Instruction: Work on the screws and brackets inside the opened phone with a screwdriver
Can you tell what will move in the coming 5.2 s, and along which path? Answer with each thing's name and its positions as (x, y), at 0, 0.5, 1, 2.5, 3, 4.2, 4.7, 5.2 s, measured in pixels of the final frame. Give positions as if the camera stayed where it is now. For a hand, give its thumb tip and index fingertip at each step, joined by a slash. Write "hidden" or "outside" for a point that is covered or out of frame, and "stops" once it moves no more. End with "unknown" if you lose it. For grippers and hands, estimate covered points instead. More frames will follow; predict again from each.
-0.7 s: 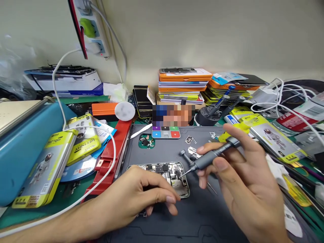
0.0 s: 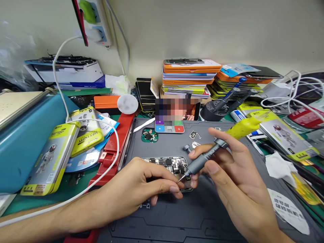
grey precision screwdriver: (202, 160) (203, 157) (205, 158) (203, 161) (204, 163) (192, 170) (190, 172) (184, 176)
left hand: (181, 185)/(186, 194) (180, 184)/(190, 187) (180, 183)/(191, 183) (184, 195)/(196, 197) (184, 198)/(198, 201) (189, 240)/(177, 224) (188, 239)/(173, 229) (188, 228)/(169, 229)
right hand: (213, 159)/(210, 131) (214, 153)/(212, 128) (216, 156)/(215, 129) (216, 156)/(212, 129) (215, 155)/(210, 129) (196, 180)/(193, 154) (198, 183)/(192, 156) (204, 183)/(185, 160)

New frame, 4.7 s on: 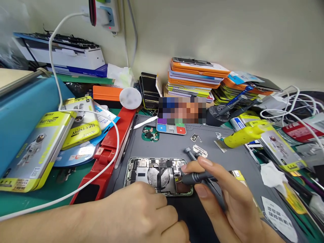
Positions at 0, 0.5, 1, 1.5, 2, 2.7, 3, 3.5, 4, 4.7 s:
grey precision screwdriver: (195, 178) (191, 182) (196, 185) (193, 186) (190, 187) (227, 168) (225, 170) (223, 167) (223, 168) (218, 167)
left hand: outside/(171, 236) (191, 238)/(168, 236) (172, 203)/(165, 228) (177, 188)/(172, 204) (183, 173)/(181, 183) (180, 179)/(181, 181) (181, 179)/(183, 181) (184, 182)/(187, 179) (182, 182)/(185, 183) (182, 183)/(190, 187)
right hand: (201, 189)/(203, 162) (208, 190)/(198, 167) (211, 192)/(196, 169) (196, 192)/(187, 175) (193, 192)/(188, 172) (230, 173)/(246, 143) (228, 175)/(247, 146) (228, 170)/(243, 144) (227, 174)/(242, 147) (222, 171)/(233, 143)

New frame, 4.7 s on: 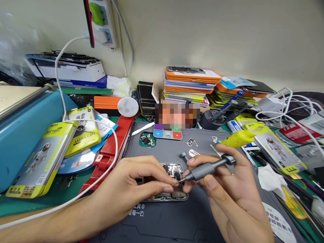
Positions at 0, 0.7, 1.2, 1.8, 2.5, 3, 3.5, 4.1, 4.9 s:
grey precision screwdriver: (205, 169) (203, 169) (202, 171) (209, 165) (203, 171) (194, 177) (184, 180) (185, 186) (186, 183)
left hand: (173, 186)/(180, 189) (173, 190)/(181, 193) (174, 196)/(183, 198) (174, 188)/(177, 198) (173, 213)/(178, 196) (174, 216)/(178, 196) (173, 215)/(178, 196) (173, 214)/(177, 195) (176, 220)/(175, 202)
right hand: (210, 173)/(219, 146) (209, 170)/(215, 145) (209, 170)/(213, 143) (219, 157)/(214, 133) (196, 175)/(207, 149) (189, 185)/(194, 159) (203, 202)/(188, 162) (201, 192)/(185, 168) (192, 187)/(182, 166)

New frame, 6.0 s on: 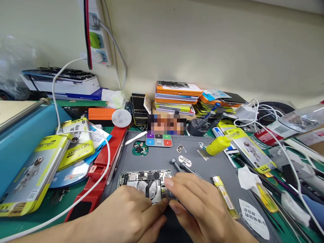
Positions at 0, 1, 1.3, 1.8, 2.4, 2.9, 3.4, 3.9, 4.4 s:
grey precision screwdriver: (170, 193) (170, 191) (194, 163) (199, 146) (200, 159) (194, 158) (188, 157) (195, 156) (184, 165)
opened phone: (147, 186) (147, 186) (147, 186) (146, 190) (144, 182) (152, 184) (153, 180) (161, 175) (161, 174)
left hand: (161, 214)/(162, 218) outside/(162, 227) outside/(165, 236) (131, 203)/(148, 171) (140, 196)/(148, 161) (136, 220)/(156, 183) (143, 212)/(152, 176) (155, 208)/(158, 169) (155, 172)/(152, 177)
right hand: (176, 201)/(164, 184) (176, 196)/(164, 179) (196, 165)/(197, 140) (199, 152)/(194, 134) (198, 164)/(188, 143) (189, 162)/(183, 144) (190, 159)/(186, 138) (194, 156)/(190, 136) (180, 171)/(179, 150)

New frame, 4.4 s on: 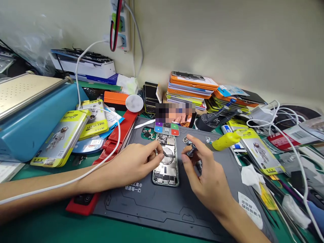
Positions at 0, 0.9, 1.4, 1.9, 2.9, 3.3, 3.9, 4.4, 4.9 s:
grey precision screwdriver: (191, 151) (168, 170) (162, 177) (179, 162) (172, 171) (162, 176) (185, 160) (180, 163) (177, 167)
left hand: (162, 154)/(159, 158) (159, 153)/(158, 157) (158, 157)/(158, 161) (164, 156)/(161, 166) (161, 149)/(157, 162) (161, 151)/(156, 162) (165, 164)/(166, 169) (163, 155)/(161, 163) (162, 152)/(155, 164)
right hand: (186, 156)/(188, 136) (165, 177)/(169, 156) (172, 186)/(160, 164) (175, 169)/(183, 145) (169, 181)/(173, 156) (170, 186)/(160, 163) (182, 165)/(193, 143) (179, 169)/(186, 146) (176, 175)/(179, 150)

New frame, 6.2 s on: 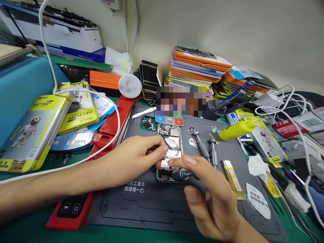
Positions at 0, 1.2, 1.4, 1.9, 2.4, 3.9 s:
grey precision screwdriver: (181, 175) (182, 172) (180, 173) (173, 174) (174, 181) (217, 149)
left hand: (168, 148)/(162, 162) (170, 155)/(167, 162) (170, 154)/(168, 161) (171, 152)/(168, 161) (173, 148)/(159, 161) (176, 156)/(171, 163)
right hand: (184, 185)/(186, 158) (177, 178)/(186, 155) (175, 178)/(182, 153) (179, 191)/(177, 160) (193, 191)/(170, 169) (218, 149)/(240, 124)

